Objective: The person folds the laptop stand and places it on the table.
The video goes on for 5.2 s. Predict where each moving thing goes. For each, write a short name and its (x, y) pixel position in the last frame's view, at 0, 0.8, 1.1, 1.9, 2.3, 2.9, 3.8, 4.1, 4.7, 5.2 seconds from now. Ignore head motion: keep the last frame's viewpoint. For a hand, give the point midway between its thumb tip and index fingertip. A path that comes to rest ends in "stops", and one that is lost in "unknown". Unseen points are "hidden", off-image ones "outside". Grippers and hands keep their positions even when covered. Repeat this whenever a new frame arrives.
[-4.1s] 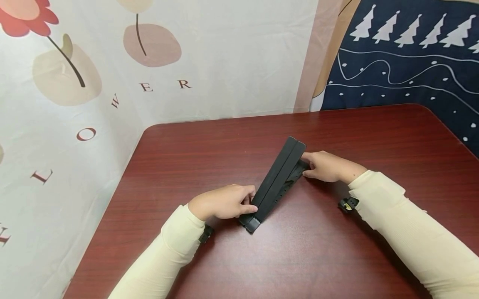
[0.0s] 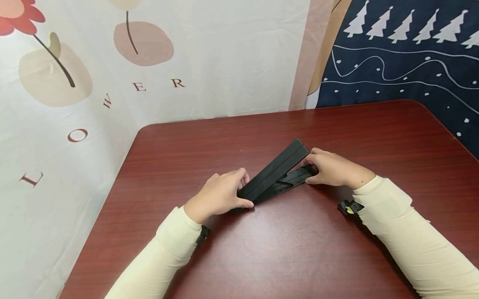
left hand: (243, 197) (242, 189) (241, 187) (239, 182) (239, 178) (239, 175) (240, 173) (241, 172) (243, 171) (247, 170)
right hand: (299, 175) (298, 177) (298, 178) (300, 184) (301, 185) (302, 191) (301, 202) (301, 206) (301, 211) (301, 220)

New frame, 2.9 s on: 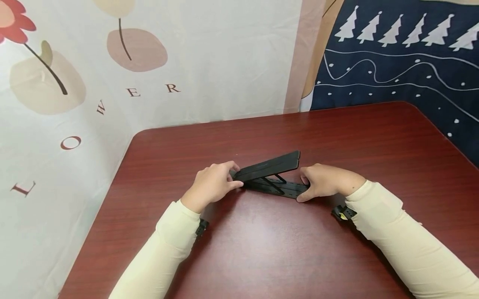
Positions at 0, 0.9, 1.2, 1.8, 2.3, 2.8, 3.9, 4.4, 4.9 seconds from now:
black folding laptop stand: (269, 172) (269, 175) (269, 177) (270, 179) (270, 182) (272, 185) (271, 188) stops
left hand: (234, 179) (235, 177) (236, 176) (239, 174) (242, 174) (246, 174) (247, 176) (251, 182) (255, 183)
right hand: (297, 194) (296, 205) (296, 208) (296, 214) (296, 223) (293, 232) (287, 216) (280, 181) (269, 184)

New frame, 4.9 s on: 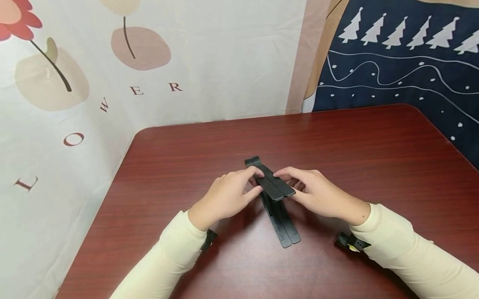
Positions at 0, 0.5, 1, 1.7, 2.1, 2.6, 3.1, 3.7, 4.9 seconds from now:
left hand: (256, 183) (254, 184) (255, 185) (256, 183) (256, 182) (257, 183) (258, 183) (257, 184) (259, 196)
right hand: (270, 184) (271, 186) (270, 187) (269, 187) (269, 186) (270, 185) (270, 184) (269, 185) (274, 197)

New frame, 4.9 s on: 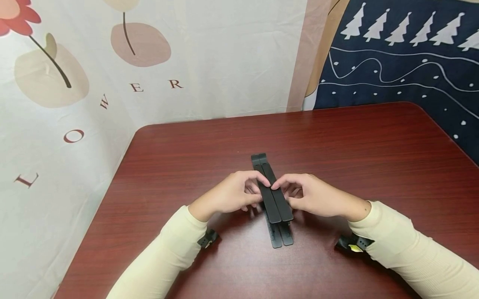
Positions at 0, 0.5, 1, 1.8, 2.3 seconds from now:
left hand: (259, 194) (260, 200) (261, 204) (261, 208) (263, 209)
right hand: (274, 195) (272, 198) (273, 204) (271, 205) (271, 208)

